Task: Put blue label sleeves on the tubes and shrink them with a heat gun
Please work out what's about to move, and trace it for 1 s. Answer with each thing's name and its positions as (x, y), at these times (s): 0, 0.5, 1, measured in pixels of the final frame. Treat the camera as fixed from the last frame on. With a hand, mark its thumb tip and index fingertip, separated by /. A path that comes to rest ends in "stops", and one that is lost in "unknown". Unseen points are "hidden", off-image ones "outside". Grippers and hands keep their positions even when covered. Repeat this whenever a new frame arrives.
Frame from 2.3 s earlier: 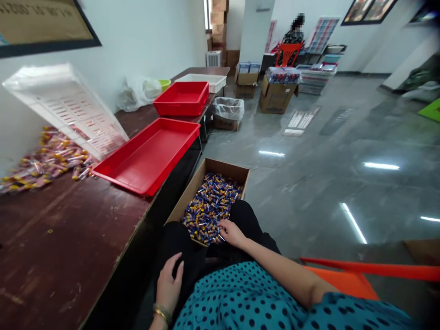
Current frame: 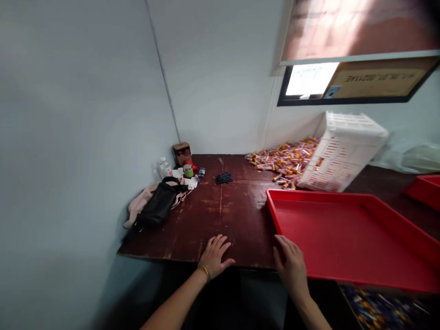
thick stack of blue label sleeves: (201, 171) (203, 170) (213, 176)
left hand: (235, 263)/(232, 245) (206, 172)/(203, 170) (215, 179)/(212, 173)
right hand: (275, 250)/(274, 237) (246, 243)/(243, 235) (247, 240)/(244, 232)

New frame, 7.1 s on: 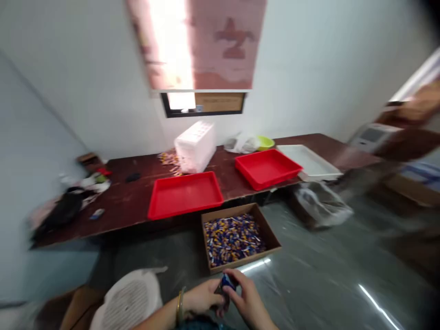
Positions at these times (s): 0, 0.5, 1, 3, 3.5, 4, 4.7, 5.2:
thick stack of blue label sleeves: (225, 285) (141, 255) (142, 187) hidden hidden (146, 184) (128, 177) (131, 179)
heap of pink tubes with yellow caps: (170, 161) (170, 161) (170, 161) (178, 156) (180, 160) (182, 164) (172, 164) (176, 168)
dark speckled cloth bundle: (133, 177) (133, 177) (133, 177) (133, 177) (133, 177) (133, 177) (117, 176) (118, 179)
left hand: (227, 307)/(230, 298) (146, 268)/(146, 268) (147, 184)/(149, 190) unknown
right hand: (227, 288)/(224, 274) (138, 260)/(133, 255) (150, 186)/(149, 188) (173, 153)/(178, 155) unknown

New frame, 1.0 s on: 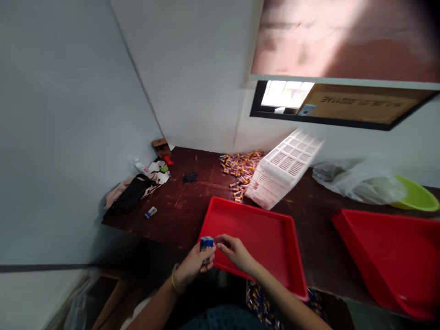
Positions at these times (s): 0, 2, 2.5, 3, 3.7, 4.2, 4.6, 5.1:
thick stack of blue label sleeves: (206, 245) hidden hidden (201, 188) (186, 172) (188, 176) stops
heap of pink tubes with yellow caps: (241, 170) (242, 162) (243, 166) (244, 171) (233, 170) stops
dark speckled cloth bundle: (190, 177) (190, 177) (190, 177) (190, 177) (178, 169) stops
right hand: (217, 246)/(213, 245) (241, 162)/(246, 165) unknown

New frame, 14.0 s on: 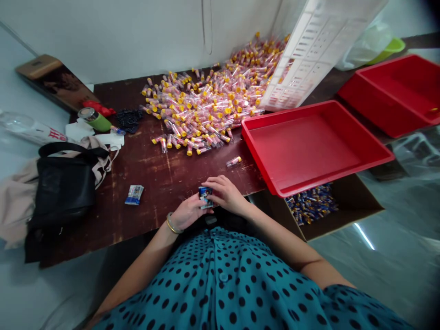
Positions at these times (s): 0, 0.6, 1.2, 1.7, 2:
thick stack of blue label sleeves: (206, 196) (202, 197) (201, 194) (197, 189) (171, 183)
thin bunch of blue label sleeves: hidden hidden hidden (208, 175) (227, 159)
left hand: (208, 202)/(212, 193) (199, 191)/(206, 193) (200, 190)/(206, 189) (195, 187)/(203, 189) (169, 181)/(173, 182)
right hand: (208, 196)/(201, 186) (205, 197)/(201, 190) (207, 195)/(204, 197) (206, 176)/(206, 175) (230, 156)/(232, 155)

